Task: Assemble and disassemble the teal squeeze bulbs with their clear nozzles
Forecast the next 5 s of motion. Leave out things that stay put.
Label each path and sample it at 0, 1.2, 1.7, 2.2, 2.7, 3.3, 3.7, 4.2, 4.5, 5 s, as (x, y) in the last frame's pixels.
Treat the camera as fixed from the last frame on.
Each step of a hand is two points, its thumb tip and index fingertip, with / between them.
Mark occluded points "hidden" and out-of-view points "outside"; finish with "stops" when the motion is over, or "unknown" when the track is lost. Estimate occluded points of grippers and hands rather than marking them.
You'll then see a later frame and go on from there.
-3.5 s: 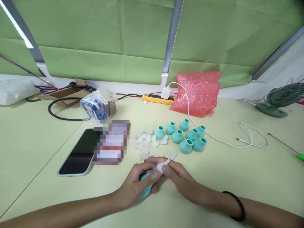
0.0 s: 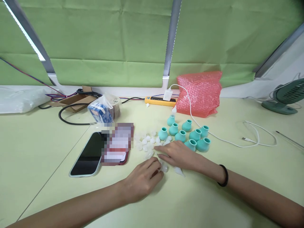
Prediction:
clear nozzle connector: (163, 167) (167, 171) (167, 171) (167, 171) (167, 173) (167, 171) (166, 170) (167, 171) (165, 172) (165, 168)
left hand: (158, 175)/(161, 176) (159, 178)/(160, 181) (159, 178)/(160, 181) (159, 179)/(159, 182) (159, 175)/(168, 170) (161, 175)/(166, 172) (161, 173)/(164, 173) (162, 175)/(166, 172) (162, 176)/(166, 171) (160, 173)/(166, 165)
right hand: (161, 155)/(156, 150) (169, 164)/(171, 172) (169, 165)/(175, 178) (167, 166)/(165, 174) (167, 169)/(165, 171) (172, 178)/(169, 174) (172, 175)/(171, 175) (172, 176)/(170, 176) (174, 163)/(170, 160) (197, 147)/(197, 147)

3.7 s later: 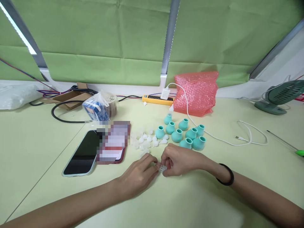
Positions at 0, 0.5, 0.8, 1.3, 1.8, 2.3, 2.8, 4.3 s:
teal squeeze bulb: (186, 144) (186, 144) (186, 145) (186, 146) (184, 152) (179, 155) (175, 165) (176, 167)
clear nozzle connector: (162, 168) (162, 169) (161, 171) (160, 166) (159, 167) (155, 162) (158, 163) (159, 165)
left hand: (157, 171)/(159, 172) (157, 174)/(162, 171) (158, 174)/(161, 170) (156, 171)/(162, 163) (156, 169)/(160, 167) (155, 165)/(156, 155) (161, 170)/(160, 156) (155, 169)/(158, 151)
right hand: (168, 173)/(166, 173) (167, 174)/(165, 174) (169, 161)/(165, 158) (192, 145)/(193, 145) (189, 158)/(181, 151) (177, 161)/(171, 156) (173, 163)/(169, 163) (166, 173)/(163, 167)

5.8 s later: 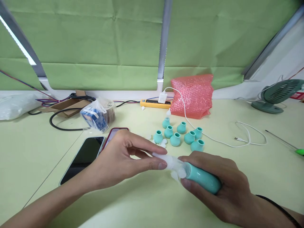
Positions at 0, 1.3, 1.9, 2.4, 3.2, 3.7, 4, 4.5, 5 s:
teal squeeze bulb: (202, 178) (199, 175) (140, 121) (136, 128) stops
clear nozzle connector: (179, 168) (180, 167) (138, 115) (135, 121) stops
translucent white nozzle tip: (164, 159) (165, 158) (135, 111) (134, 117) stops
left hand: (165, 164)/(169, 154) (170, 171)/(174, 155) (137, 114)/(135, 104) (133, 121)/(135, 108) (125, 118)/(134, 109) (125, 117)/(133, 109) (124, 117)/(133, 110) (145, 133)/(145, 130) (149, 148)/(145, 152)
right hand: (187, 179)/(184, 169) (183, 177)/(179, 161) (186, 166)/(189, 142) (184, 164)/(183, 149) (183, 165)/(182, 150) (183, 166)/(182, 151) (183, 166)/(182, 151) (176, 170)/(169, 160) (174, 174)/(176, 176)

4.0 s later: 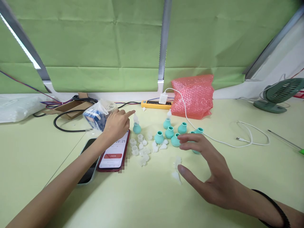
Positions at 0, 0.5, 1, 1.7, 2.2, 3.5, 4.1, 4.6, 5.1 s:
clear nozzle connector: (144, 160) (144, 160) (144, 160) (144, 160) hidden (158, 167) stops
left hand: (126, 118)/(134, 112) (145, 133)/(146, 131) (150, 149)/(146, 153) (150, 148)/(149, 150) (141, 165)/(144, 166) (157, 166)/(159, 168) (157, 164)/(160, 167) (158, 163)/(158, 165) (149, 164)/(160, 168)
right hand: (182, 166)/(181, 151) (176, 170)/(169, 160) (175, 174)/(176, 176) (167, 167)/(165, 164) (165, 172)/(158, 167) (161, 170)/(160, 168) stops

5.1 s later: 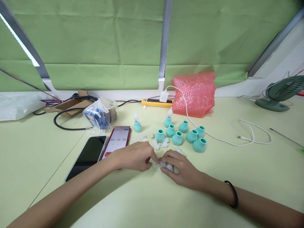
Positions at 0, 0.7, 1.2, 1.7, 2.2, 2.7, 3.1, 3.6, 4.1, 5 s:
teal squeeze bulb: (177, 138) (177, 138) (177, 138) (177, 138) (177, 138) (177, 138) (177, 138) (177, 138) (178, 136) (187, 159)
clear nozzle connector: (160, 165) (159, 164) (160, 165) (160, 165) (160, 165) (160, 165) (160, 165) (159, 156) (160, 153) (167, 151)
left hand: (150, 163)/(161, 167) (148, 160)/(161, 165) (148, 161)/(160, 165) (147, 165)/(156, 164) (144, 163)/(159, 163) (146, 164)/(159, 164) (152, 169)/(157, 168) (157, 160)/(166, 151) (156, 156)/(164, 150) (169, 158)/(170, 149)
right hand: (164, 168)/(161, 166) (163, 168)/(161, 166) (163, 168)/(161, 166) (162, 168)/(159, 164) (162, 169)/(159, 164) (162, 170)/(159, 165) (163, 170)/(159, 165) (172, 153)/(172, 141) (176, 140)/(174, 128) (175, 158)/(175, 153)

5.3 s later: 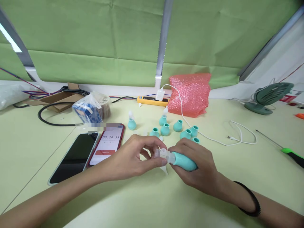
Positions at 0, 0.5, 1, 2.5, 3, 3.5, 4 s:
teal squeeze bulb: (184, 161) (181, 167) (181, 166) (190, 156) (188, 163) (192, 170) (198, 182)
clear nozzle connector: (164, 155) (165, 162) (170, 165) (174, 148) (173, 152) (176, 157) (181, 163)
translucent white nozzle tip: (164, 169) hidden hidden (161, 140) (163, 144) (166, 149) (170, 155)
left hand: (166, 161)/(167, 155) (166, 167)/(170, 165) (164, 169)/(171, 162) (160, 142)/(164, 137) (163, 145)/(166, 142) (165, 152)/(174, 146) (169, 159)/(179, 155)
right hand: (174, 158)/(169, 155) (176, 162)/(169, 160) (171, 171)/(168, 170) (172, 157)/(169, 153) (170, 160)/(172, 164) (174, 165)/(175, 174) (177, 172)/(180, 184)

